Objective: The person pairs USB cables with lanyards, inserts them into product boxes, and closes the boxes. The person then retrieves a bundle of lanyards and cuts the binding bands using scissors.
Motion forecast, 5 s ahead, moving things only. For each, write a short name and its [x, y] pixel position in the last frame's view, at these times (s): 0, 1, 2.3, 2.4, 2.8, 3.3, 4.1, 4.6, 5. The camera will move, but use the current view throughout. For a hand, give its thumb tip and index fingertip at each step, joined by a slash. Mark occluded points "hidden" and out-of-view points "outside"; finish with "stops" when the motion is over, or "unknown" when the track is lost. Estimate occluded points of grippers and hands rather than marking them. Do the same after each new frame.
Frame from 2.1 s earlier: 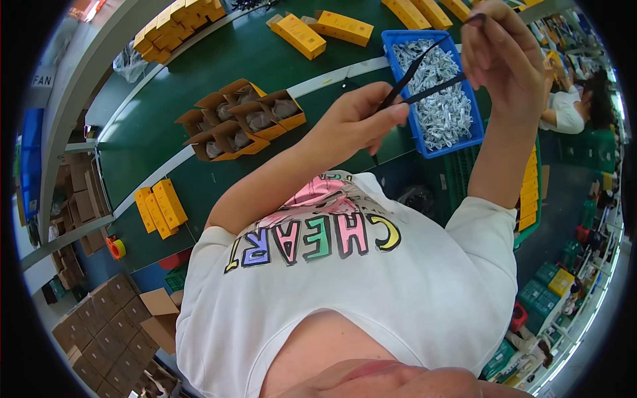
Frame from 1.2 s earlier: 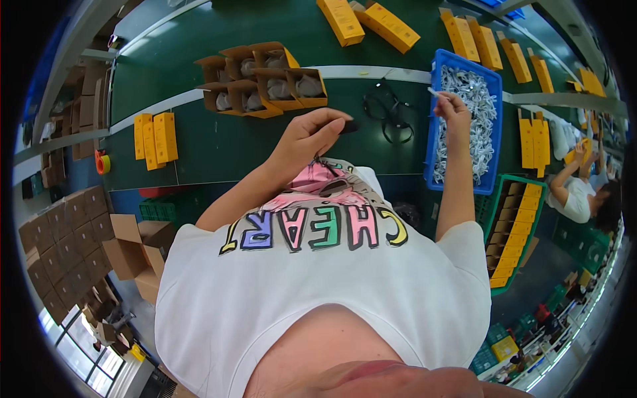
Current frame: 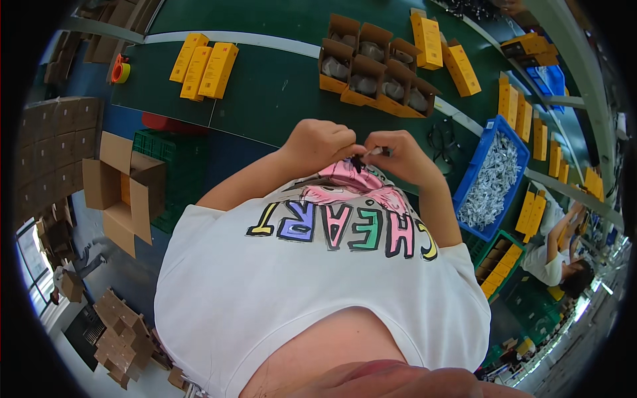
yellow product box: [334, 70] [329, 75] [322, 96] [323, 95] [326, 92] [297, 93] [237, 64] stops
black lanyard: hidden hidden hidden hidden hidden hidden [441, 152] [451, 159] [518, 176]
left hand: [359, 146]/[344, 144] [330, 66]/[337, 56] [316, 103]/[319, 80] [321, 108]/[319, 80] [321, 110]/[321, 82] [308, 116]/[280, 83] [454, 242]/[463, 252] [433, 191]/[458, 201] [514, 155]/[531, 131]
right hand: [369, 156]/[369, 149] [342, 72]/[341, 66] [339, 109]/[337, 91] [339, 110]/[336, 90] [340, 115]/[334, 92] [299, 108]/[308, 78] [442, 160]/[443, 160] [460, 159]/[459, 158] [535, 157]/[530, 148]

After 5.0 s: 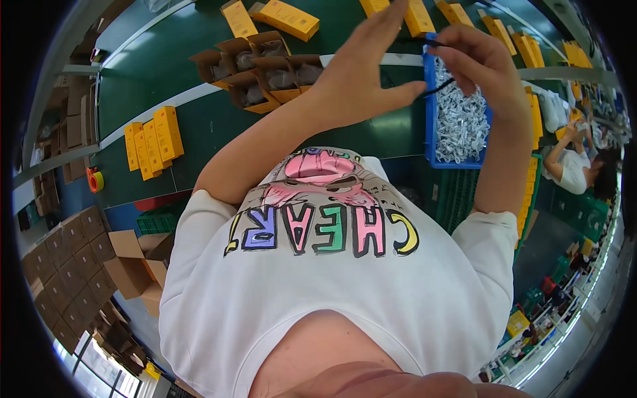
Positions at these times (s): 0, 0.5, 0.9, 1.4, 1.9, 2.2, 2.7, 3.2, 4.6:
black lanyard: [436, 86] [360, 85] [342, 100] [371, 118] [337, 93] [332, 93] [300, 108] [271, 143] hidden
coiled white USB cable: hidden hidden hidden hidden [380, 103] [345, 79] [299, 108] [265, 152] hidden
left hand: [408, 66]/[408, 23] [385, 82]/[373, 87] [368, 98]/[352, 106] [365, 117]/[367, 122] [331, 89]/[336, 66] [327, 114]/[333, 110] [302, 152]/[290, 152] [280, 154]/[282, 158] [253, 91]/[252, 78]
right hand: [446, 48]/[437, 43] [465, 74]/[461, 73] [452, 87]/[455, 90] [460, 94]/[462, 95] [388, 102]/[382, 93] [346, 88]/[347, 79] [313, 133]/[310, 125] [273, 139]/[267, 131] [269, 108]/[261, 104]

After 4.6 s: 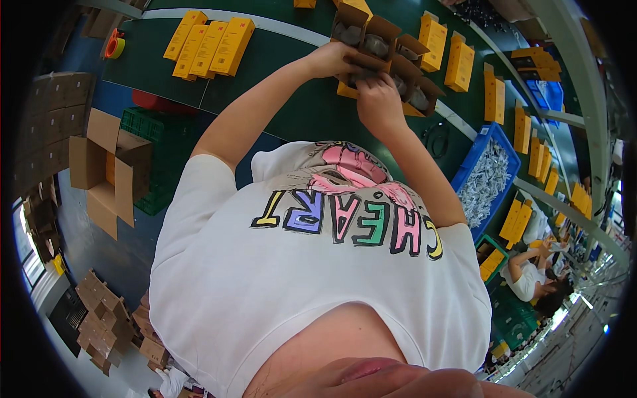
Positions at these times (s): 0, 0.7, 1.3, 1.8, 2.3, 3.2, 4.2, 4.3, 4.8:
yellow product box: [354, 80] [350, 95] [353, 92] [333, 91] [229, 58] hidden [229, 58] stops
yellow product box: [305, 3] [305, 3] [305, 3] [305, 3] [305, 3] outside outside outside outside
yellow product box: [355, 6] [355, 6] [355, 6] [355, 6] [355, 6] outside outside [295, 1] [334, 16]
left hand: [358, 72]/[362, 61] [341, 89]/[345, 74] [345, 113]/[354, 82] [328, 115]/[322, 74] [253, 49]/[236, 27] outside outside [265, 3]/outside [316, 8]/outside
right hand: [365, 98]/[361, 90] [358, 114]/[361, 98] [360, 111]/[367, 94] [333, 104]/[344, 79] [311, 115]/[312, 102] [327, 122]/[331, 116] [315, 113]/[318, 106] [306, 105]/[309, 96] [322, 24]/[341, 37]

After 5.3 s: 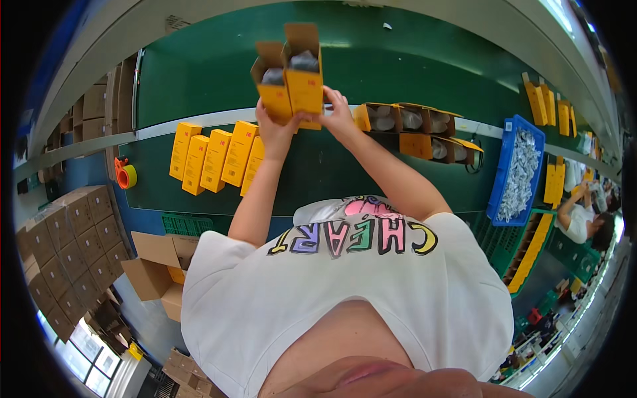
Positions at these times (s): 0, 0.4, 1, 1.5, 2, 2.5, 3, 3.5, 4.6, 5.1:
yellow product box: [274, 90] [345, 153] [379, 149] [379, 149] [379, 149] [379, 149] [379, 149] [379, 149] [364, 133] [366, 139]
yellow product box: [305, 80] [376, 143] [411, 151] stops
black lanyard: [476, 159] [476, 159] [472, 156] [515, 213] [524, 223] [522, 228] [527, 223] [514, 224] [409, 201] [394, 180]
coiled white USB cable: hidden hidden hidden hidden hidden hidden [515, 179] [486, 189] [384, 179] [373, 161]
left hand: [302, 113]/[272, 97] [352, 164]/[329, 139] [356, 160]/[343, 144] [465, 195]/[476, 174] [491, 205]/[482, 210] [491, 207]/[481, 215] [496, 201]/[498, 192] [485, 213]/[480, 205] [360, 134]/[349, 117] [360, 137]/[358, 124]
right hand: [308, 115]/[319, 88] [364, 163]/[373, 149] [470, 164]/[476, 161] [504, 192]/[502, 186] [511, 207]/[510, 200] [513, 177]/[513, 174] [517, 188]/[516, 180] [494, 193]/[497, 190] [399, 176]/[393, 165] [389, 154]/[383, 147]

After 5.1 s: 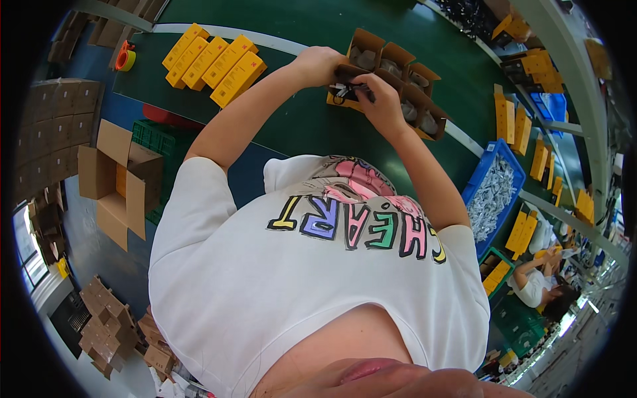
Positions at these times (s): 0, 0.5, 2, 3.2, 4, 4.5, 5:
yellow product box: [344, 88] [347, 88] [331, 109] hidden hidden hidden hidden
black lanyard bundle with yellow band: hidden hidden hidden [401, 289] [386, 256] [381, 257] [383, 261]
left hand: [339, 76]/[342, 66] [340, 83]/[347, 75] [321, 130]/[320, 97] [365, 229]/[376, 231] [373, 246]/[378, 242] [383, 250]/[391, 250] [384, 254]/[387, 253]
right hand: [358, 91]/[355, 80] [348, 110]/[345, 104] [336, 125]/[338, 102] [336, 242]/[337, 240] [245, 227]/[241, 223] [249, 222]/[245, 219] [250, 223]/[247, 218]

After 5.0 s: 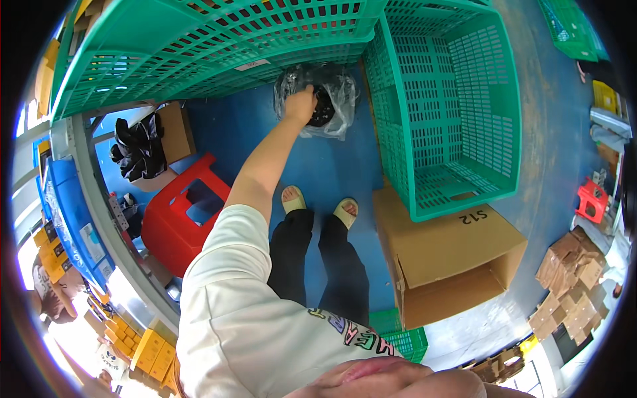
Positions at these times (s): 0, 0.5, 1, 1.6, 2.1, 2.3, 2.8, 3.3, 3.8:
black lanyard bundle with yellow band: [317, 105] [305, 92] [161, 171] hidden hidden hidden hidden hidden hidden
black lanyard bundle with red band: hidden hidden hidden hidden hidden hidden [269, 105] [152, 131] hidden
left hand: [313, 95]/[310, 90] [280, 81]/[278, 77] [115, 33]/[159, 8] [71, 67]/[123, 6] unknown
right hand: [363, 322]/[363, 322] [371, 317]/[372, 315] [312, 109]/[309, 16] unknown

